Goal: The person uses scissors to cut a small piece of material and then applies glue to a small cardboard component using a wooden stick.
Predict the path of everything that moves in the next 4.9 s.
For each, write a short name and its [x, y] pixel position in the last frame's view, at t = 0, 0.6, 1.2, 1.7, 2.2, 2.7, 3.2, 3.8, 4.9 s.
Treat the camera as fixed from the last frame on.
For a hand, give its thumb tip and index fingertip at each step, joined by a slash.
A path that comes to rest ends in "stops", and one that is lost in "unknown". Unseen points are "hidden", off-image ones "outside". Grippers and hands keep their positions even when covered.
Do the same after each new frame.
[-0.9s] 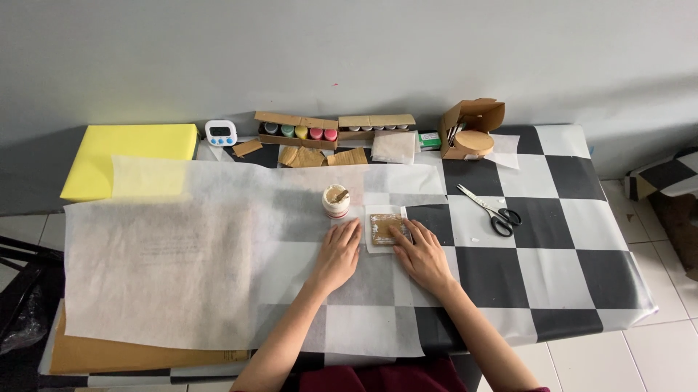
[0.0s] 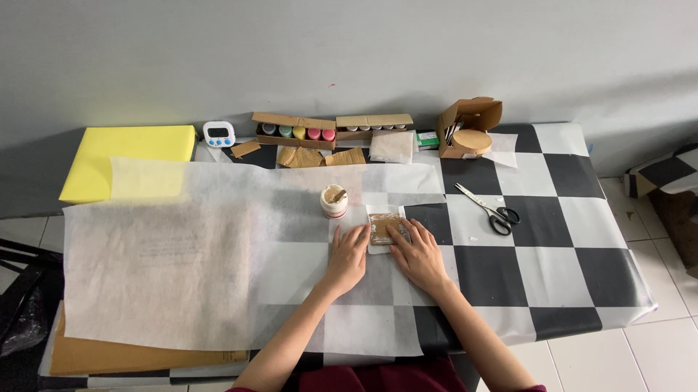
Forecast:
left hand: [362, 251]/[371, 227] [359, 253]/[375, 238] [357, 244]/[380, 229] [373, 235]/[374, 222] [374, 240]/[374, 224] [377, 256]/[376, 226] [377, 254]/[375, 225] [374, 255]/[376, 230] [371, 259]/[376, 238]

